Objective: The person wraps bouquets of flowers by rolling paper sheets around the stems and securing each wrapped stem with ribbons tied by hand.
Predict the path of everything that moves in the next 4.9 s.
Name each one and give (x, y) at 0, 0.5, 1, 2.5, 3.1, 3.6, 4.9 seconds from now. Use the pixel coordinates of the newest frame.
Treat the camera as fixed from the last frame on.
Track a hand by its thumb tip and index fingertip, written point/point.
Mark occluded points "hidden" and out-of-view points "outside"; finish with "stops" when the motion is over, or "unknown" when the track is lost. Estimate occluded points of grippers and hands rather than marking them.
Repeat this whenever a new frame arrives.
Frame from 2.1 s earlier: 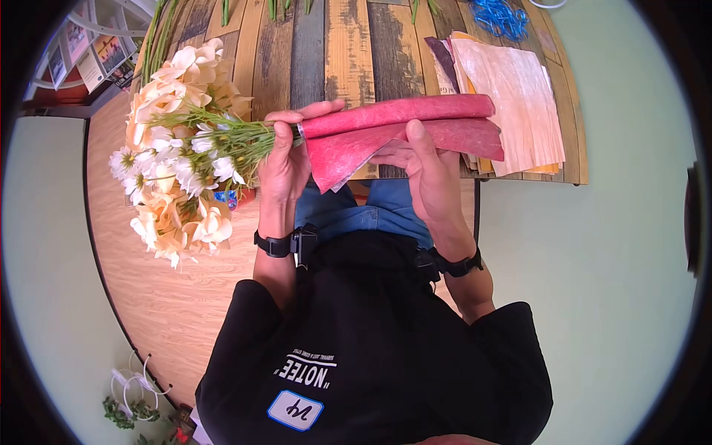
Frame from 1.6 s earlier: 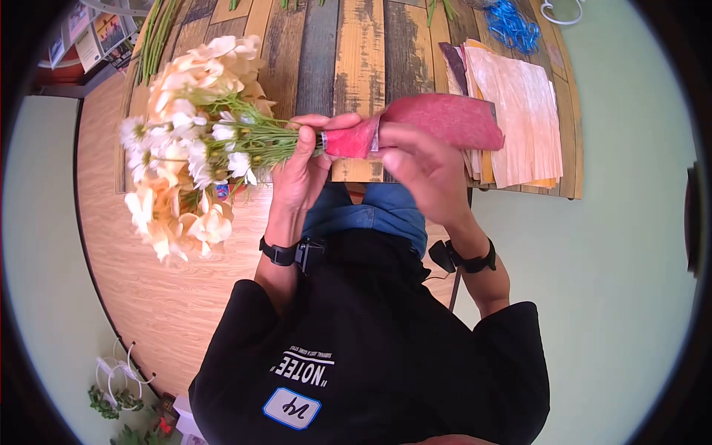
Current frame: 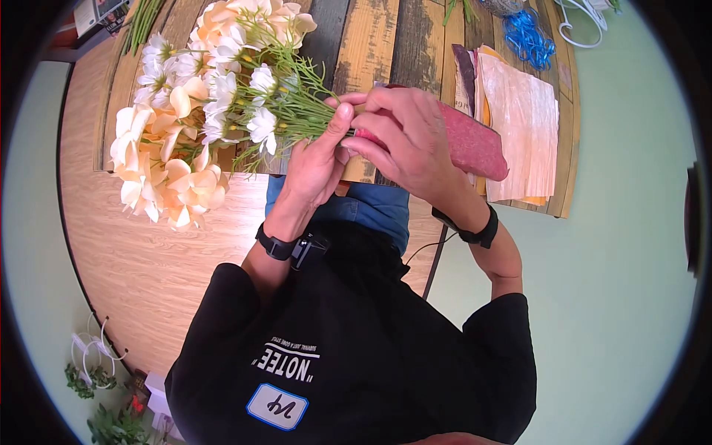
bouquet of peach and white flowers: (261, 111) (268, 114) (268, 116) (278, 116) (274, 117) (274, 101) (276, 39)
dark pink wrapping paper sheet: (445, 133) (449, 140) (445, 140) (463, 174) (468, 192) (387, 166) (366, 172)
left hand: (340, 106)/(363, 99) (349, 110)/(369, 96) (351, 110)/(369, 94) (363, 123)/(378, 105) (360, 131)/(390, 104) (364, 134)/(388, 130) (328, 73)/(352, 88)
right hand: (355, 145)/(360, 129) (389, 165)/(383, 144) (380, 160)/(368, 135) (382, 171)/(396, 138) (365, 177)/(381, 142) (358, 185)/(374, 186) (346, 186)/(376, 201)

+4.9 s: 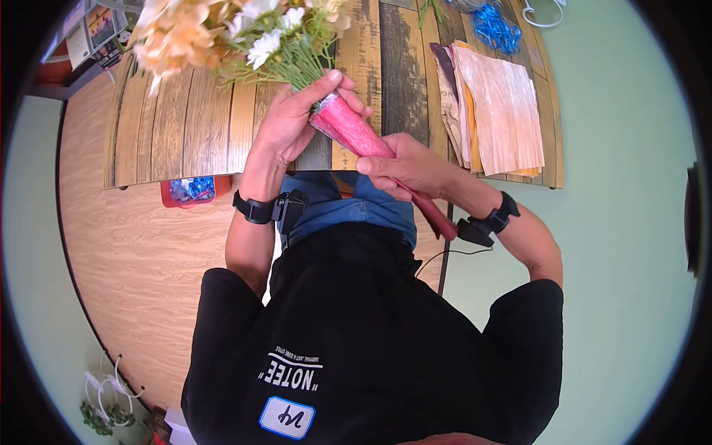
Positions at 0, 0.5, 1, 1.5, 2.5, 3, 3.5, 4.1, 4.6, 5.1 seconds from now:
bouquet of peach and white flowers: (284, 44) (303, 40) (309, 58) (326, 42) (372, 49) (379, 43) (381, 63) (342, 47) (353, 37) (354, 10)
dark pink wrapping paper sheet: (373, 151) (356, 160) (359, 179) (367, 172) (371, 209) (366, 195) (370, 196) (378, 150) stops
left hand: (330, 70)/(350, 83) (302, 106)/(354, 89) (327, 74)/(346, 90) (345, 72)/(360, 88) (391, 125)/(390, 142) (398, 118)/(396, 136) (395, 112)/(379, 137) (370, 39)/(365, 66) (382, 46)/(384, 68) (371, 45)/(385, 68)
right hand: (358, 164)/(385, 179) (343, 160)/(358, 183) (366, 194)/(349, 211) (358, 210)/(365, 211) (363, 64)/(337, 83) (357, 68)/(345, 82) (360, 80)/(342, 90) (373, 185)/(369, 182) (367, 193)/(378, 206) (372, 197)/(379, 208)

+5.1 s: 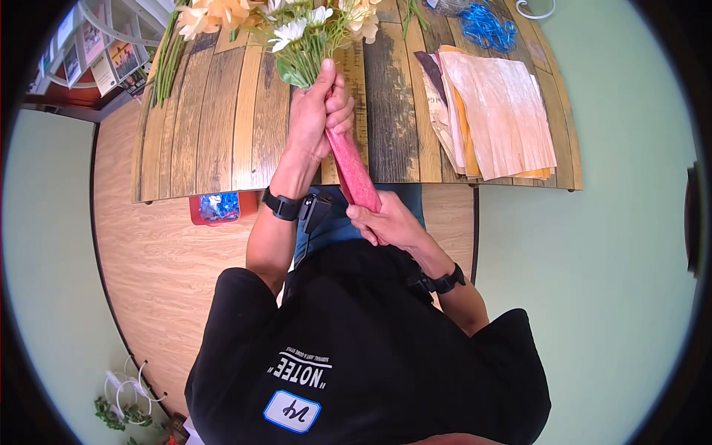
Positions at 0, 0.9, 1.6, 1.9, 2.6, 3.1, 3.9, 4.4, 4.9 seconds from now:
bouquet of peach and white flowers: (303, 36) (301, 46) (305, 58) (297, 70) (303, 73) (305, 72) (287, 58) (302, 50) (314, 46)
dark pink wrapping paper sheet: (349, 165) (348, 173) (344, 178) (342, 188) (344, 198) (348, 191) (343, 186) (349, 182) (351, 177)
left hand: (326, 64)/(343, 82) (318, 74)/(333, 98) (302, 81)/(342, 87) (296, 87)/(321, 104) (303, 93)/(327, 113) (334, 142)/(349, 127) (318, 98)/(327, 123) (326, 92)/(337, 117) (342, 90)/(350, 112)
right hand: (347, 208)/(361, 219) (353, 212)/(359, 227) (349, 219)/(368, 232) (345, 234)/(365, 238) (344, 239)/(358, 242) (344, 225)/(363, 236) (350, 218)/(353, 232) (360, 206)/(349, 228) (343, 188)/(351, 213)

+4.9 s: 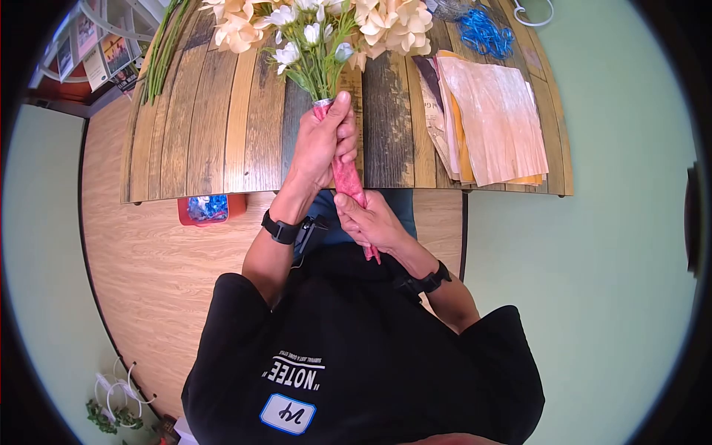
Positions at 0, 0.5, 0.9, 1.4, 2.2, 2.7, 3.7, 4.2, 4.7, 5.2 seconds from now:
bouquet of peach and white flowers: (315, 47) (296, 53) (293, 46) (295, 45) (401, 69) (427, 94) (339, 71) (341, 75) (324, 66) (329, 57)
dark pink wrapping paper sheet: (348, 182) (339, 172) (347, 173) (353, 179) (362, 210) (358, 217) (360, 170) (363, 175) (383, 170) (391, 171)
left hand: (342, 93)/(348, 117) (323, 62)/(332, 79) (327, 65)/(329, 93) (327, 68)/(331, 100) (409, 128)/(398, 138) (420, 154)/(402, 136) (360, 59)/(358, 87) (340, 76)/(366, 79) (348, 63)/(356, 75) (357, 67)/(362, 76)
right hand: (340, 194)/(346, 218) (342, 187)/(328, 202) (357, 212)/(349, 214) (376, 206)/(345, 205) (415, 112)/(383, 97) (404, 105)/(382, 116) (361, 196)/(357, 193) (373, 201)/(355, 203) (383, 239)/(407, 220) (401, 227)/(408, 230)

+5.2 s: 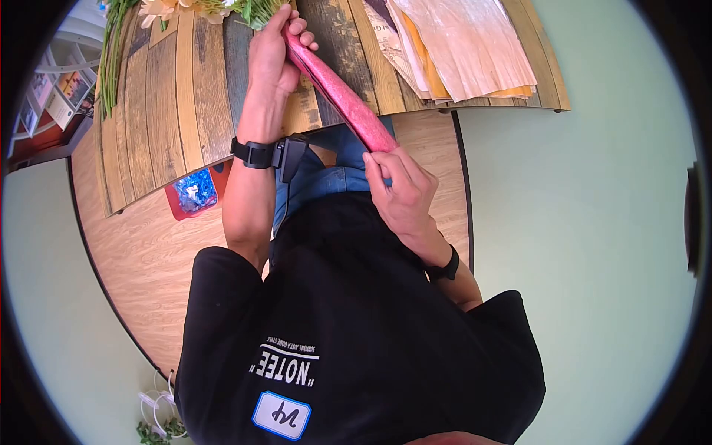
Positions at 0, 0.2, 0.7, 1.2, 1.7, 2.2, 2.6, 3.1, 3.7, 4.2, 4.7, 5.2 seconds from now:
bouquet of peach and white flowers: (250, 9) (249, 8) (249, 10) (250, 10) (245, 13) (247, 15) (272, 6) (264, 12) outside (257, 5) outside (236, 3)
dark pink wrapping paper sheet: (343, 100) (341, 101) (334, 110) (318, 113) (314, 115) (312, 116) (323, 111) (310, 119) (310, 124) (313, 129) (302, 108) (276, 86)
left hand: (283, 9)/(291, 15) (286, 7)/(295, 15) (277, 11)/(286, 17) (276, 12)/(286, 16) (270, 10)/(281, 14) (270, 12)/(282, 16) (294, 11)/(307, 22) (292, 13)/(304, 23) (301, 26)/(303, 35) (297, 39)/(303, 50) (289, 21)/(299, 30) (291, 70)/(283, 73)
right hand: (368, 160)/(376, 161) (366, 159)/(372, 161) (375, 128)/(351, 132) (350, 138)/(331, 154) (361, 194)/(358, 146) (356, 187)/(354, 145) (317, 134)/(312, 129) (308, 161)/(313, 161) (310, 161)/(319, 160) (308, 170)/(308, 162) (302, 142)/(305, 130) (295, 146)/(302, 124)

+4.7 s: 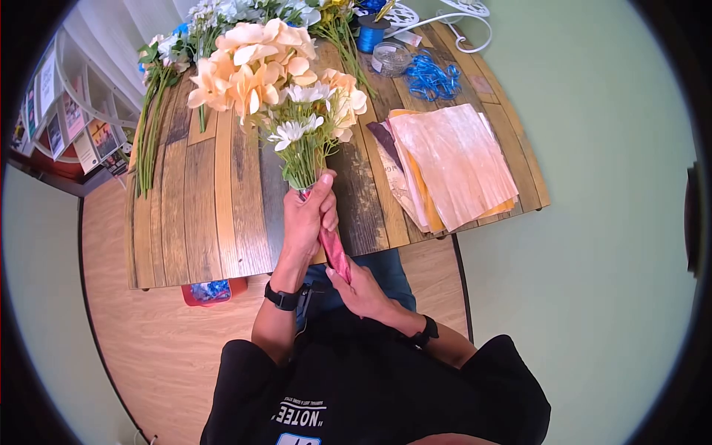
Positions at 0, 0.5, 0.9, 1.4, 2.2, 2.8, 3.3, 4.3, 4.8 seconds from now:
bouquet of peach and white flowers: (298, 136) (277, 138) (279, 133) (273, 127) (272, 126) (273, 125) (272, 127) (262, 137) (264, 136)
dark pink wrapping paper sheet: (333, 247) (309, 222) (305, 227) (298, 246) (296, 239) (298, 246) (297, 252) stops
blue ribbon strand: hidden hidden hidden hidden (438, 87) (464, 40) (469, 40) (311, 198) (304, 198)
left hand: (326, 176)/(332, 181) (324, 214)/(316, 213) (313, 211)/(312, 204) (293, 201)/(300, 190) (291, 198)/(299, 187) (290, 198)/(299, 188) (297, 201)/(302, 194) (295, 204)/(300, 206) (296, 207)/(294, 219)
right hand: (330, 272)/(331, 260) (322, 272)/(328, 254) (317, 284)/(327, 256) (444, 118)/(447, 125) (442, 93)/(443, 93) (474, 45)/(474, 54) (475, 32)/(470, 26) (314, 198)/(309, 188) (312, 208)/(309, 192)

